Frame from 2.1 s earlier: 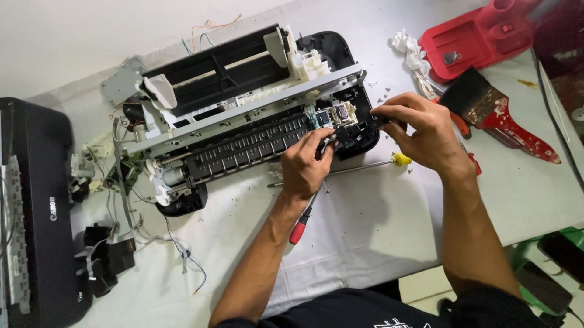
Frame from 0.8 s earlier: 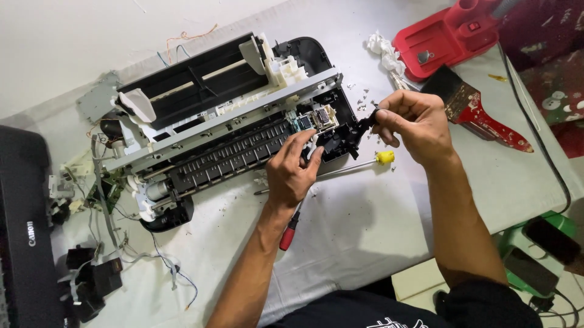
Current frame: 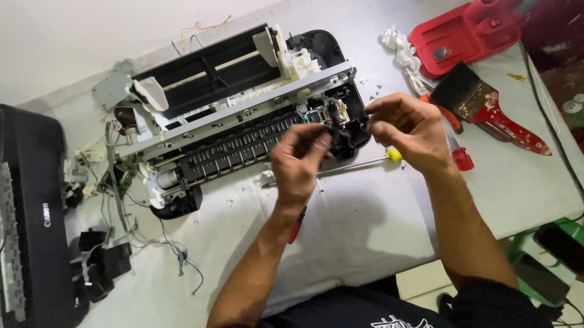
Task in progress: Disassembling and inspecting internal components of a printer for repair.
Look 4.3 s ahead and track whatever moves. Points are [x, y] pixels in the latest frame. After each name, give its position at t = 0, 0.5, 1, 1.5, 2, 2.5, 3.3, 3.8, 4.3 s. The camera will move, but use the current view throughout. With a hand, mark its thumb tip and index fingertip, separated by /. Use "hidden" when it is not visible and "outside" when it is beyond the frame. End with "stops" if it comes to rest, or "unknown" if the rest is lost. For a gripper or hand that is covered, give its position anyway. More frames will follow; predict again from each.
black plastic bracket with metal shaft: [339, 135] [339, 127] [347, 120] [349, 110] [352, 110] [356, 108] [348, 110] [346, 110] [355, 104]
left hand: [327, 135]/[325, 129] [329, 135]/[316, 120] [338, 139]/[327, 139] [316, 154]/[320, 141] [323, 141]/[324, 144] [328, 143]/[325, 141] [329, 140]/[326, 137] [328, 143]/[329, 138] [324, 148]/[326, 142]
right hand: [372, 127]/[369, 108] [353, 133]/[351, 113] [365, 123]/[360, 106] [375, 122]/[374, 103] [378, 117]/[377, 100] [378, 117]/[376, 100] [372, 116]/[371, 104] [372, 111]/[372, 102] [382, 105]/[381, 95]

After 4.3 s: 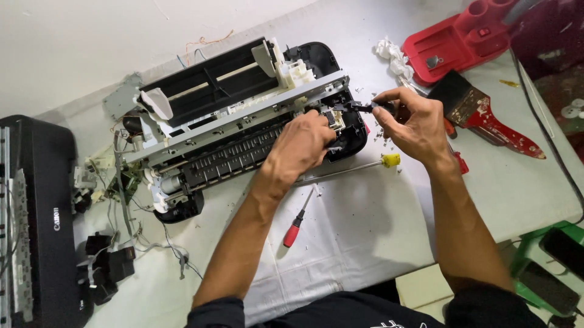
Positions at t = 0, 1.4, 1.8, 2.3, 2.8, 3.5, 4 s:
black plastic bracket with metal shaft: [351, 109] [339, 122] [337, 129] [336, 130] [337, 134] [333, 134] [332, 131]
left hand: [323, 152]/[325, 146] [324, 144]/[322, 145] [324, 142]/[322, 146] [325, 142]/[321, 146] [325, 142]/[321, 147] [325, 141]/[317, 130] [328, 138]/[318, 124]
right hand: [376, 109]/[375, 99] [354, 122]/[351, 108] [352, 128]/[349, 115] [351, 132]/[348, 120] [353, 138]/[348, 128] [349, 140]/[344, 127] [346, 136]/[344, 121]

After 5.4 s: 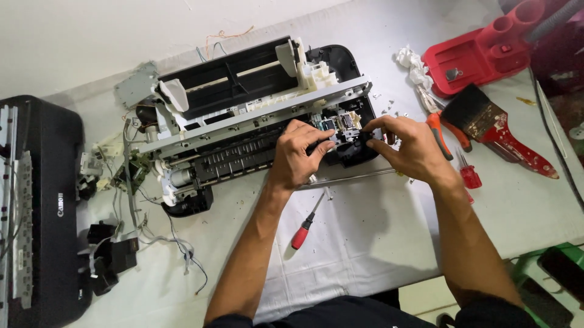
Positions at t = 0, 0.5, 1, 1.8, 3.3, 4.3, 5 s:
black plastic bracket with metal shaft: [351, 138] [350, 138] [351, 137] [349, 141] [349, 140] [346, 137] [335, 146]
left hand: [333, 143]/[332, 133] [330, 145]/[331, 135] [332, 144]/[333, 133] [334, 160]/[335, 133] [334, 147]/[335, 137] [326, 156]/[326, 142] [313, 162]/[309, 153]
right hand: [369, 143]/[365, 127] [368, 143]/[364, 126] [368, 142]/[362, 123] [370, 144]/[365, 126] [370, 146]/[363, 130] [364, 138]/[365, 114] [356, 143]/[344, 129]

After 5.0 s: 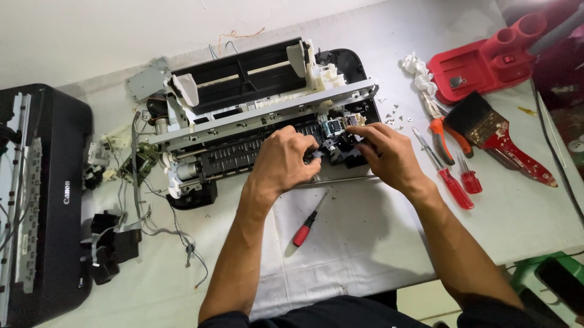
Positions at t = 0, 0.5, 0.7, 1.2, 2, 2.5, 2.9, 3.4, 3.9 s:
black plastic bracket with metal shaft: [339, 146] [340, 145] [341, 142] [348, 133] [349, 134] [350, 140] [359, 135] [362, 127] [361, 127]
small white plastic lever: hidden hidden hidden [335, 145] [338, 145] [341, 156] [347, 152] [361, 143] [358, 143]
left hand: [317, 160]/[314, 152] [321, 157]/[317, 149] [323, 155]/[320, 147] [329, 138]/[330, 127] [333, 140]/[333, 133] [335, 144]/[333, 139] [338, 140]/[340, 131] [363, 164]/[353, 127] [360, 164]/[348, 124]
right hand: [360, 144]/[349, 129] [361, 143]/[351, 126] [366, 140]/[355, 124] [369, 133]/[361, 116] [375, 136]/[365, 122] [374, 137]/[364, 125] [372, 141]/[367, 121] [376, 135]/[373, 121] [375, 139]/[372, 124]

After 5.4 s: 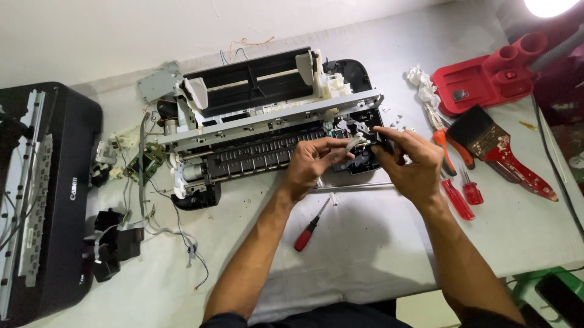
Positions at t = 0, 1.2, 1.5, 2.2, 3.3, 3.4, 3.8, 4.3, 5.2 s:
black plastic bracket with metal shaft: [363, 132] [369, 124] [370, 125] [357, 131] [351, 135] [351, 135] [351, 135] [348, 140] [356, 134]
small white plastic lever: [354, 143] [348, 137] [336, 143] [314, 130] [325, 133] [325, 133] [324, 134] [318, 131] [317, 131]
left hand: [349, 152]/[353, 141] [346, 143]/[351, 139] [346, 156]/[338, 134] [327, 131]/[325, 131] [337, 137]/[320, 125] [335, 137]/[318, 125] [334, 137]/[317, 126] [325, 136]/[319, 128] [324, 132]/[323, 123]
right hand: [376, 145]/[379, 130] [383, 142]/[385, 127] [382, 141]/[388, 125] [370, 146]/[376, 131] [357, 150]/[365, 137] [358, 150]/[367, 139] [358, 151]/[368, 139] [355, 155]/[363, 144] [365, 147]/[371, 138]

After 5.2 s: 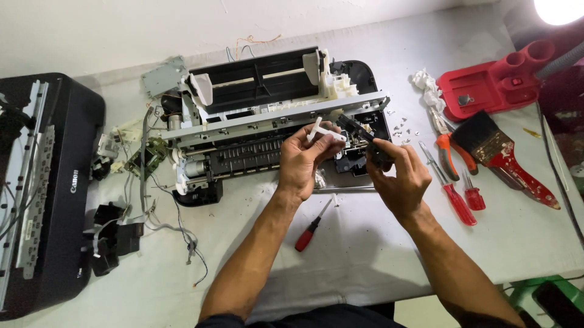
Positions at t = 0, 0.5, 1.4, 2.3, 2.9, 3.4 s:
black plastic bracket with metal shaft: [361, 136] [354, 141] [348, 142] [358, 150] [368, 148] [363, 157]
small white plastic lever: [322, 131] [325, 128] [320, 127] [358, 130] [368, 136] [365, 144]
left hand: [330, 133]/[328, 123] [333, 134]/[331, 135] [336, 141]/[324, 119] [352, 146]/[350, 127] [336, 134]/[348, 121] [360, 154]/[355, 142]
right hand: [370, 149]/[377, 140] [364, 154]/[368, 144] [362, 159]/[359, 155] [360, 162]/[366, 146] [368, 158]/[371, 143] [362, 163]/[367, 151]

